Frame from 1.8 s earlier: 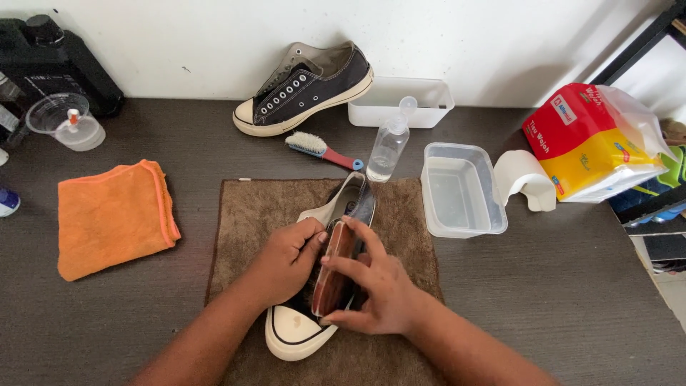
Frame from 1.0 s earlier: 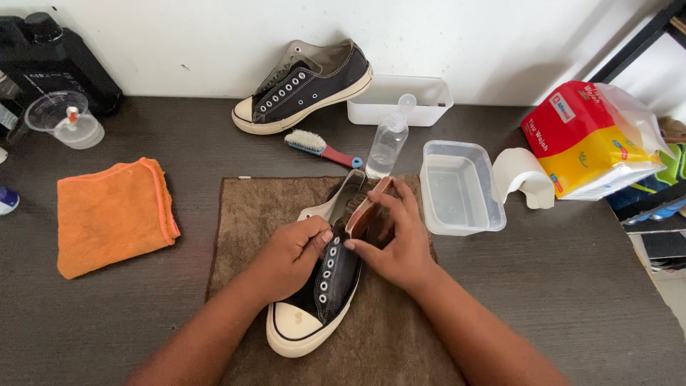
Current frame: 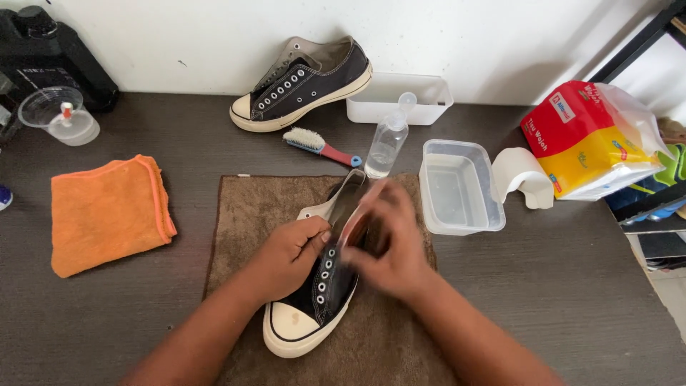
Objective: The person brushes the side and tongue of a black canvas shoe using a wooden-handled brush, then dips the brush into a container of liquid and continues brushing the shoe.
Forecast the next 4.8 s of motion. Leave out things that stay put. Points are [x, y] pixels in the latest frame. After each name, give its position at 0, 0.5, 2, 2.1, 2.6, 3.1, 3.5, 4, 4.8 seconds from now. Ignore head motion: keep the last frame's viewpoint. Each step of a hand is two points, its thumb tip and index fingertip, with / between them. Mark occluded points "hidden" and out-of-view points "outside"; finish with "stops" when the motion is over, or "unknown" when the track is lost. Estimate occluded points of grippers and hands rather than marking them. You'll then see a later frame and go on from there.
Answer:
wooden shoe brush: [362, 220] [347, 245] [330, 266] [359, 221] [378, 249] [385, 257] [372, 254] [367, 251] [362, 254]
black canvas shoe: [317, 270] [316, 269] [312, 274] [317, 274] [320, 273] [306, 261] [299, 250] [297, 242] [290, 243]
left hand: [323, 230]/[330, 248] [324, 232]/[323, 249] [321, 234]/[328, 249] [322, 228]/[334, 247] [322, 235]/[323, 249] [298, 222]/[297, 238] [291, 217]/[291, 234] [292, 232]/[300, 217] [291, 222]/[295, 217]
right hand: [335, 259]/[360, 199] [333, 294]/[336, 228] [318, 324]/[323, 256] [337, 257]/[361, 199] [370, 304]/[385, 233] [377, 301]/[379, 237] [364, 298]/[365, 238] [365, 298]/[363, 234] [359, 300]/[356, 233]

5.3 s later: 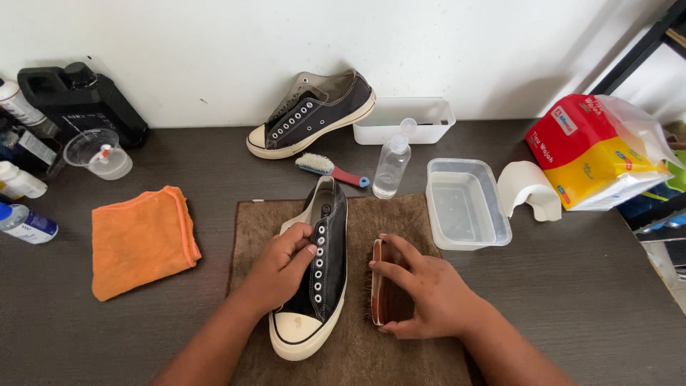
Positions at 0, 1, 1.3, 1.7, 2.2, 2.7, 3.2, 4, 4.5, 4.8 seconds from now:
wooden shoe brush: [383, 283] [451, 224] [481, 186] [484, 189] [471, 196] [468, 199] [468, 201] [483, 170] stops
black canvas shoe: [315, 272] [317, 272] [318, 269] [315, 264] [318, 260] stops
right hand: [381, 328]/[375, 265] [446, 280]/[455, 199] [478, 239]/[482, 162] [482, 231]/[480, 165] [469, 232]/[457, 180] [466, 234]/[456, 183] [465, 236]/[454, 184] [460, 199]/[479, 155] [453, 195]/[480, 158] [453, 195]/[481, 158]

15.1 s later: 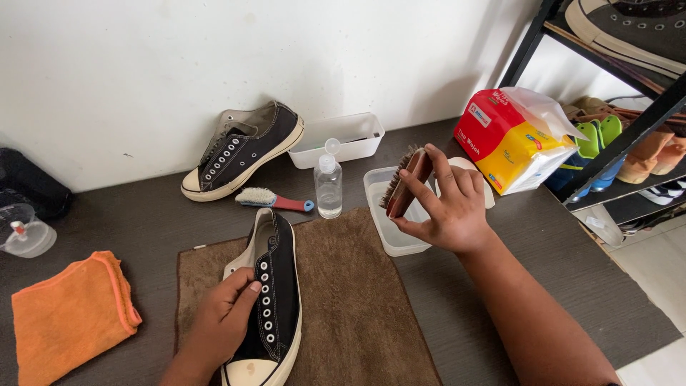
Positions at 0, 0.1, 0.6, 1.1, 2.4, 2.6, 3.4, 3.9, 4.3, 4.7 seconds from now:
wooden shoe brush: [407, 183] [407, 183] [408, 184] [408, 184] [416, 179] [417, 177] [357, 248] [323, 260] [312, 295] [315, 266]
black canvas shoe: [266, 301] [266, 301] [266, 301] [266, 301] [266, 304] [267, 304] [264, 312] [274, 317] stops
left hand: [258, 284]/[258, 301] [257, 284]/[260, 301] [257, 284]/[261, 300] [257, 284]/[258, 302] [259, 284]/[260, 302] [259, 284]/[258, 302] [255, 284]/[259, 300] [277, 295]/[286, 292] [274, 298]/[280, 309] [275, 298]/[271, 311]
right hand: [387, 212]/[402, 170] [386, 211]/[402, 169] [387, 213]/[403, 170] [387, 212]/[403, 169] [397, 216]/[416, 160] [400, 214]/[418, 159] [355, 304]/[360, 217] [319, 306]/[318, 237] [315, 344]/[294, 276] [313, 313]/[308, 246]

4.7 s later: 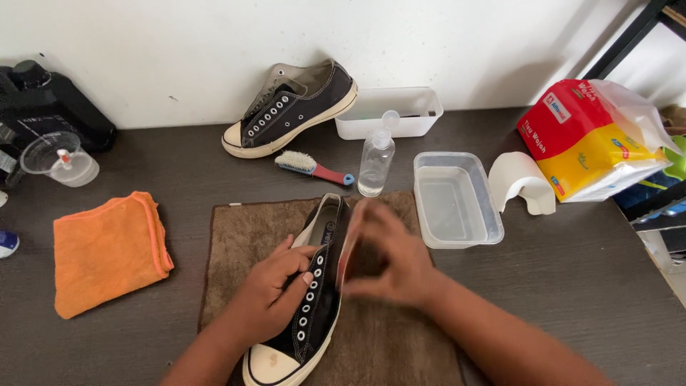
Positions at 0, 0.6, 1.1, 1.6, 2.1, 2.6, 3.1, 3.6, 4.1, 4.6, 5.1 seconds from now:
wooden shoe brush: [353, 247] [341, 291] [353, 240] [322, 306] [354, 232] [323, 302] [357, 230] [319, 298] [338, 249] [321, 292] [333, 259]
left hand: [307, 272]/[302, 285] [307, 278]/[302, 292] [306, 273]/[304, 285] [305, 273]/[309, 284] [305, 269]/[303, 281] [304, 271]/[302, 288] [307, 269]/[301, 284] [306, 268]/[313, 284] [309, 267]/[310, 282] [304, 264]/[325, 270] [305, 256]/[304, 279]
right hand: [343, 295]/[348, 224] [338, 349]/[332, 273] [336, 289]/[355, 218] [319, 371]/[318, 287] [338, 273]/[359, 213] [321, 365]/[318, 284] [342, 272]/[362, 214] [310, 360]/[311, 284] [325, 300]/[340, 226] [316, 347]/[311, 280] [314, 311]/[328, 242]

